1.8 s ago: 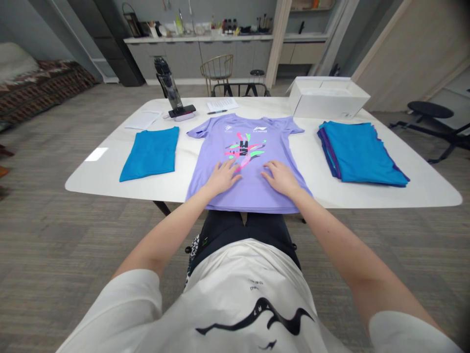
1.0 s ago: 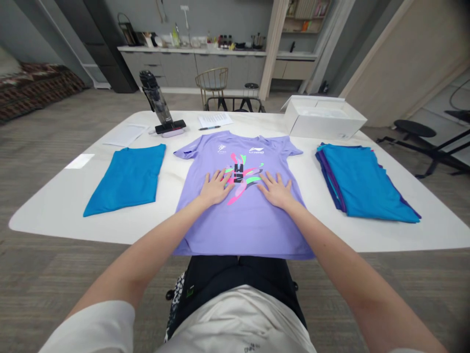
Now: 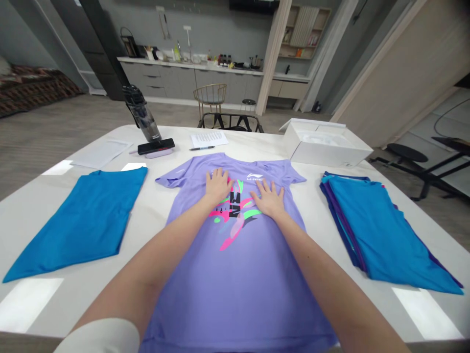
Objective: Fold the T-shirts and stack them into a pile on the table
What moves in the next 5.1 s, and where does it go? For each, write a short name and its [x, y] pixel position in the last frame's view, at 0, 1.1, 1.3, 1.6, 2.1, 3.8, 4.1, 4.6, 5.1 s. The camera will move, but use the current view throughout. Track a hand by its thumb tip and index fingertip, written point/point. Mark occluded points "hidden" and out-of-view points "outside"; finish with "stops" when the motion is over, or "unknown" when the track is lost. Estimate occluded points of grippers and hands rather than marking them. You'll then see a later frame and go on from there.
left hand: [233, 179]/[228, 172] [224, 159]/[218, 154] [224, 159]/[218, 153] [223, 155]/[216, 153] [260, 154]/[261, 151] unknown

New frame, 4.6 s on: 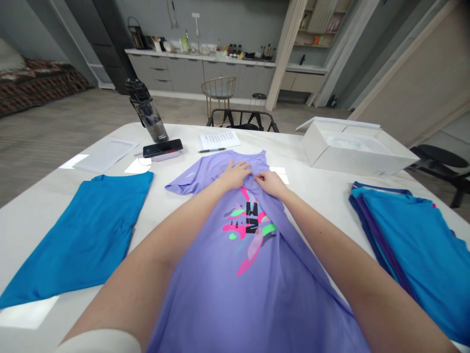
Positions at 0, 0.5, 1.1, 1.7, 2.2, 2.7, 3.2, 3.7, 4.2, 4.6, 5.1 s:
lavender printed T-shirt: [244, 235] [243, 234] [242, 236] [242, 238] [246, 244] [243, 255] [238, 259] [235, 267] [236, 270] [235, 268] [235, 273]
left hand: [241, 178]/[252, 175] [240, 187]/[254, 181] [238, 186]/[243, 187] [220, 211]/[225, 205] [250, 241]/[250, 223] [266, 264]/[274, 246] [288, 303]/[294, 284] outside/[314, 350] outside/[304, 352] outside outside
right hand: [255, 178]/[255, 181] [255, 198]/[248, 193] [258, 201]/[255, 199] [278, 228]/[276, 214] [299, 254]/[300, 236] [320, 297]/[315, 280] outside/[336, 328] outside outside outside outside

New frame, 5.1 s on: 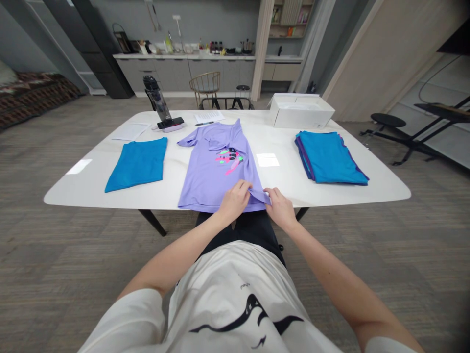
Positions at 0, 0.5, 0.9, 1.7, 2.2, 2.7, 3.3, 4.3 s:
left hand: [246, 192]/[253, 189] [233, 204]/[239, 205] [240, 199]/[239, 202] [226, 158]/[227, 159] [216, 133]/[213, 132] [214, 119]/[212, 120] [226, 136]/[224, 133] [184, 135]/[184, 135]
right hand: [269, 201]/[264, 193] [265, 206]/[258, 204] [258, 196]/[258, 198] [248, 153]/[247, 154] [237, 126]/[235, 122] [242, 121]/[241, 121] [230, 132]/[233, 129] [228, 131]/[235, 126]

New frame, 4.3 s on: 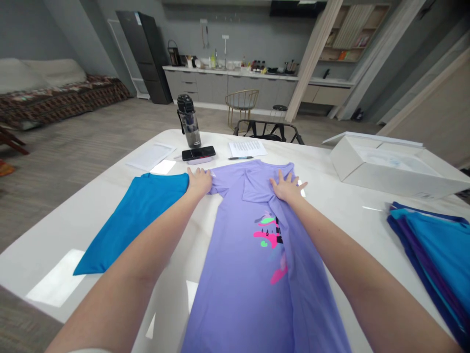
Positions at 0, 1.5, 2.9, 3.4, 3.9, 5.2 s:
lavender printed T-shirt: [257, 235] [268, 234] [272, 244] [276, 248] [279, 252] [289, 288]
left hand: [212, 176]/[211, 173] [285, 157]/[285, 160] [263, 211]/[257, 202] [257, 223]/[253, 220] [257, 240]/[255, 235] [224, 336]/[222, 320]
right hand: [272, 178]/[282, 171] [278, 161]/[275, 160] [272, 199]/[270, 194] [267, 204]/[262, 200] [276, 213]/[271, 206] [259, 287]/[255, 279]

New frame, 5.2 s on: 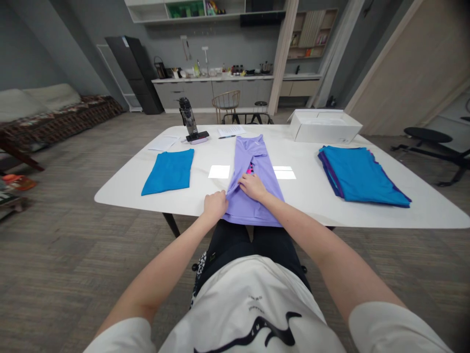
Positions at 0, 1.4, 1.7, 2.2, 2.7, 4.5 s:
left hand: [224, 198]/[223, 198] [224, 208]/[225, 202] [225, 207]/[225, 200] [228, 210]/[226, 204] [227, 215]/[230, 216] [258, 212]/[252, 210]
right hand: [240, 184]/[239, 184] [233, 196]/[230, 192] [232, 202]/[229, 200] [240, 203]/[237, 202] [249, 214]/[247, 214] unknown

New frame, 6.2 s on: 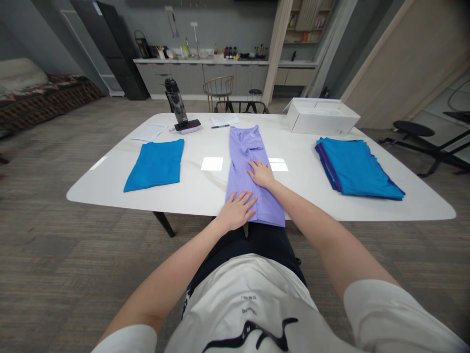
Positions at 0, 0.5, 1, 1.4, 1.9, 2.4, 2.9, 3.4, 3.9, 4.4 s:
lavender printed T-shirt: [251, 174] [252, 172] [252, 173] [252, 172] [254, 173] [252, 154] [249, 156] [250, 154] stops
left hand: [255, 211]/[258, 198] [258, 213]/[257, 199] [228, 200]/[241, 200] [226, 202]/[233, 206] [234, 200]/[236, 201] [240, 148]/[240, 148] [238, 148]/[234, 148] [239, 136]/[238, 136] [237, 124]/[235, 125] [244, 133]/[245, 131]
right hand: [247, 170]/[248, 162] [251, 186]/[250, 175] [258, 189]/[254, 184] [279, 197]/[275, 202] [276, 198]/[276, 200] [264, 152]/[269, 153] [257, 148]/[266, 149] [260, 139]/[262, 142] [257, 126]/[258, 129] [248, 130]/[247, 127]

